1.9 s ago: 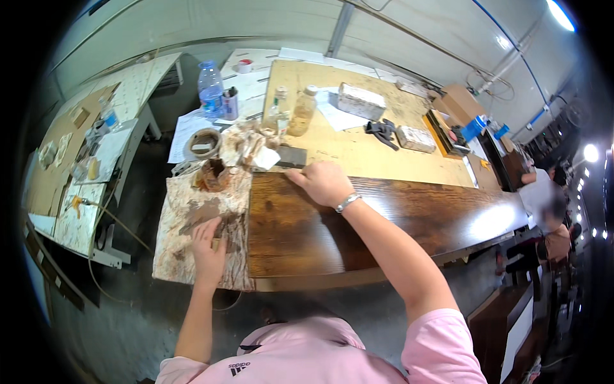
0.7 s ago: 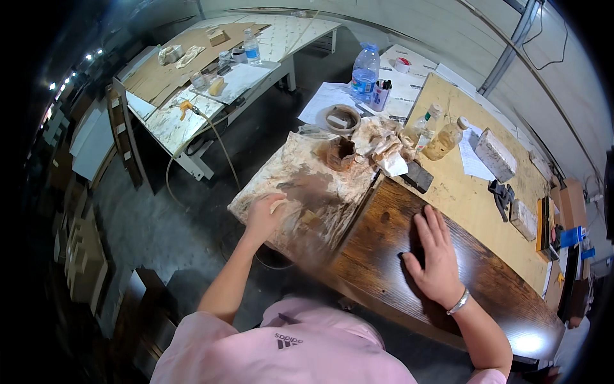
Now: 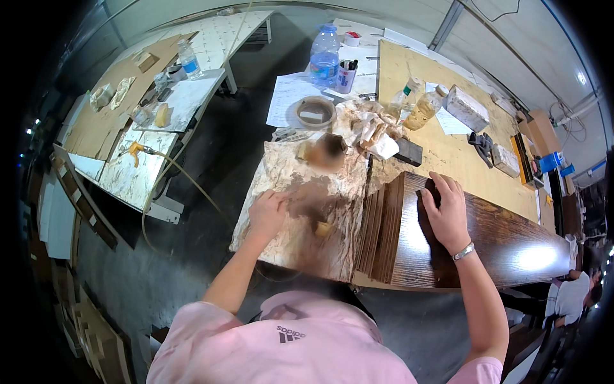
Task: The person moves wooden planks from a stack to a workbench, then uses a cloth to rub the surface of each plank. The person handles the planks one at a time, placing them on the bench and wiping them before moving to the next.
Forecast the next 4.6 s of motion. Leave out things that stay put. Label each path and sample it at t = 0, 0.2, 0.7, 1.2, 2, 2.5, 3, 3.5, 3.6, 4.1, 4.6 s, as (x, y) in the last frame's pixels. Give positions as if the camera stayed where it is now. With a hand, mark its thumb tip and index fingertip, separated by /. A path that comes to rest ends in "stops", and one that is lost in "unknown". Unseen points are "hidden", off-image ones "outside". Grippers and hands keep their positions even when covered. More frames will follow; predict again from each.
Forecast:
small yellow sponge: (323, 229) (323, 229) (315, 212) (308, 204) (308, 204) (308, 204) (308, 204) (308, 204) (308, 204) (307, 209) (299, 204)
left hand: (288, 204)/(289, 198) (308, 223)/(313, 216) (315, 220)/(319, 208) (318, 219)/(320, 207) (353, 294)/(353, 287) (338, 322)/(338, 318) (333, 335)/(332, 330) (304, 243)/(303, 238) (299, 220)/(299, 215) (303, 214)/(301, 208) (292, 206)/(298, 199)
right hand: (426, 192)/(433, 175) (423, 192)/(430, 177) (423, 192)/(431, 178) (422, 191)/(430, 177) (421, 186)/(429, 173) (372, 344)/(364, 338) (404, 322)/(405, 316) (408, 336)/(400, 325) (427, 325)/(420, 315) (470, 271)/(467, 254) (442, 188)/(440, 180)

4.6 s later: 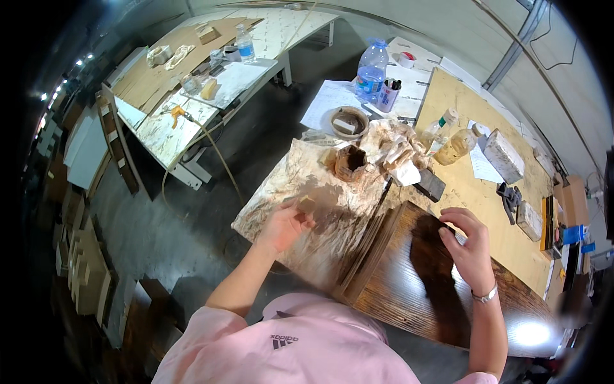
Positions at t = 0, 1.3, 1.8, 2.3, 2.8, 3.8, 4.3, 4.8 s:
small yellow sponge: (306, 204) (330, 167) (397, 185) (413, 185) (414, 184) (408, 184) stops
thin stained stirring stick: (295, 200) (295, 200) (295, 200) (293, 201) (322, 167) (359, 156) (354, 157) (349, 157)
left hand: (299, 204)/(307, 199) (326, 175)/(332, 162) (365, 187)/(377, 167) (291, 207)/(290, 201) (305, 168)/(308, 166) (354, 153)/(355, 154) (353, 159)/(354, 158) (350, 160)/(349, 159)
right hand: (445, 231)/(446, 222) (427, 214)/(432, 224) (392, 197)/(402, 174) (410, 188)/(419, 179) (413, 186)/(420, 179) (408, 189)/(415, 181) (410, 193)/(414, 182) (410, 195)/(414, 183)

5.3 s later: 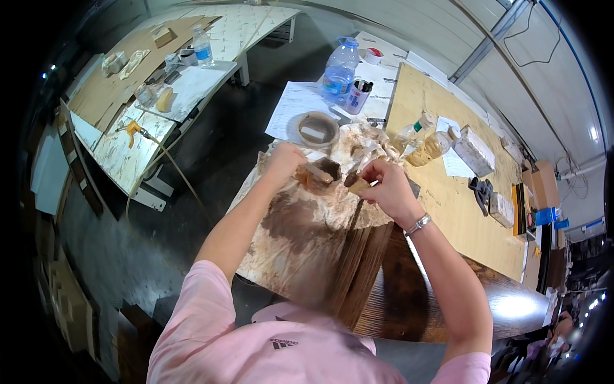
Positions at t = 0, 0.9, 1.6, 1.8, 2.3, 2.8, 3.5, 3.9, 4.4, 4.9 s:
small yellow sponge: (358, 185) (327, 204) (325, 208) (319, 210) (290, 220) (292, 224) (289, 229) stops
thin stained stirring stick: (316, 170) hidden hidden hidden hidden (264, 203) (264, 203) (264, 203) (264, 203) hidden
left hand: (305, 160)/(303, 161) (285, 210)/(287, 209) (290, 209)/(295, 196) (313, 222)/(323, 208) (289, 223)/(290, 216) (290, 225)/(291, 221) (284, 229)/(282, 227) (283, 234)/(283, 221) (251, 294)/(252, 286) (334, 355)/(356, 343)
right hand: (362, 191)/(364, 180) (332, 203)/(335, 197) (329, 207)/(330, 194) (322, 210)/(327, 190) (417, 228)/(423, 228) (414, 231)/(417, 237) (413, 230)/(418, 240) (413, 230)/(418, 242) (409, 239)/(413, 226) (337, 381)/(324, 375)

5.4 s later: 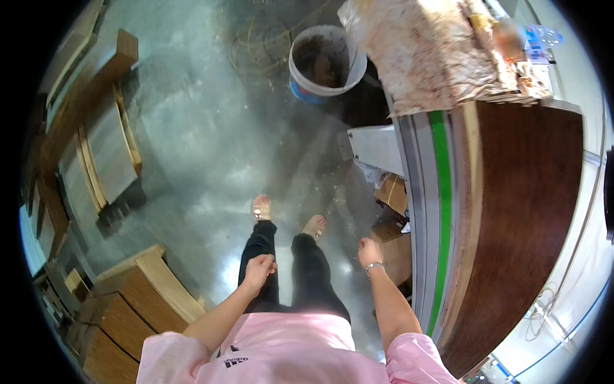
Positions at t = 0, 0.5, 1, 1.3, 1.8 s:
left hand: (272, 255)/(276, 258) (309, 257)/(310, 258) (314, 256)/(316, 258) (315, 255)/(317, 257) (325, 254)/(326, 256)
right hand: (362, 247)/(363, 245) (406, 222)/(414, 218) (417, 231)/(420, 230) (411, 229)/(412, 227) (404, 221)/(415, 222)

